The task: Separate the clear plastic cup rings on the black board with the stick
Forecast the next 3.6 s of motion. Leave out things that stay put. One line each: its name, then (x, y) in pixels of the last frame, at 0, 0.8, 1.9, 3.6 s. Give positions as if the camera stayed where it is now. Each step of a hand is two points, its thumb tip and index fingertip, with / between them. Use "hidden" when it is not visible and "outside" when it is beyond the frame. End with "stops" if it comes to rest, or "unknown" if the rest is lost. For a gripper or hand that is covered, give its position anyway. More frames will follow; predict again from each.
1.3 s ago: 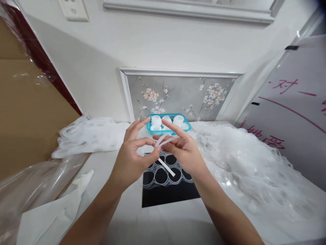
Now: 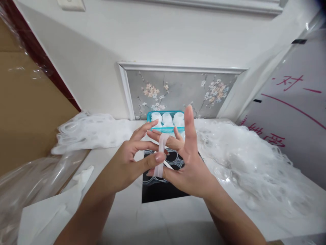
bunch of translucent plastic cup rings: (161, 155) (160, 145) (158, 158) (154, 155)
left hand: (163, 157)/(166, 156) (159, 153)/(163, 158) (161, 159)/(168, 157) (141, 129)/(158, 147)
right hand: (152, 169)/(189, 110) (154, 156)/(179, 110) (147, 180)/(158, 127) (154, 159)/(154, 174)

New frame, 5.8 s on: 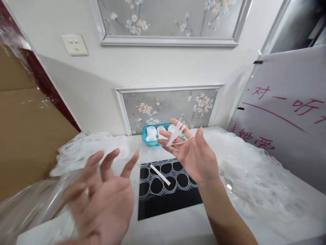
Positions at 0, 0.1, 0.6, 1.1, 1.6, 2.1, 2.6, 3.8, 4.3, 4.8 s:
bunch of translucent plastic cup rings: (176, 135) (171, 137) (149, 156) (153, 156) (133, 157) (157, 160) (144, 173) (148, 176) (146, 172) (136, 193)
right hand: (200, 126)/(172, 121) (192, 130)/(168, 123) (184, 149)/(141, 140) (181, 135)/(145, 142) (148, 164)/(132, 166) (150, 158)/(147, 149) (135, 192)/(134, 155) (146, 182)/(129, 162) (152, 165)/(136, 169) (129, 226)/(145, 172)

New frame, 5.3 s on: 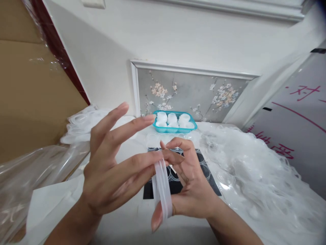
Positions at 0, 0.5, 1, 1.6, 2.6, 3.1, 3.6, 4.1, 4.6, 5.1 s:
bunch of translucent plastic cup rings: (162, 184) (163, 184) (166, 184) (167, 171) (168, 177) (168, 172) (168, 171) (164, 169) (167, 170) (169, 171)
left hand: (154, 157)/(161, 158) (128, 202)/(132, 195) (146, 178)/(150, 165) (159, 169)/(163, 173) (157, 174)/(160, 178) (161, 160)/(161, 172) (161, 161)/(158, 170) (156, 159)/(163, 160) unknown
right hand: (151, 233)/(165, 152) (154, 231)/(168, 136) (155, 236)/(169, 133) (179, 148)/(149, 139) (181, 170)/(147, 137) (173, 158)/(147, 138) (169, 159)/(148, 137) (155, 189)/(171, 120) (154, 192)/(157, 147) (167, 199)/(177, 120)

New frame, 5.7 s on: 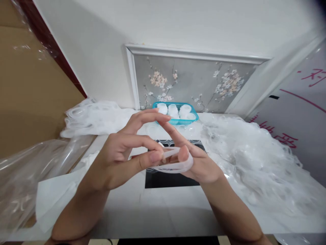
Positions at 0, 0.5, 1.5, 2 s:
left hand: (165, 153)/(167, 162) (159, 147)/(162, 158) (160, 146)/(155, 163) (161, 146)/(157, 162)
right hand: (177, 150)/(160, 118) (177, 152)/(161, 118) (176, 153)/(150, 129) (179, 153)/(155, 123)

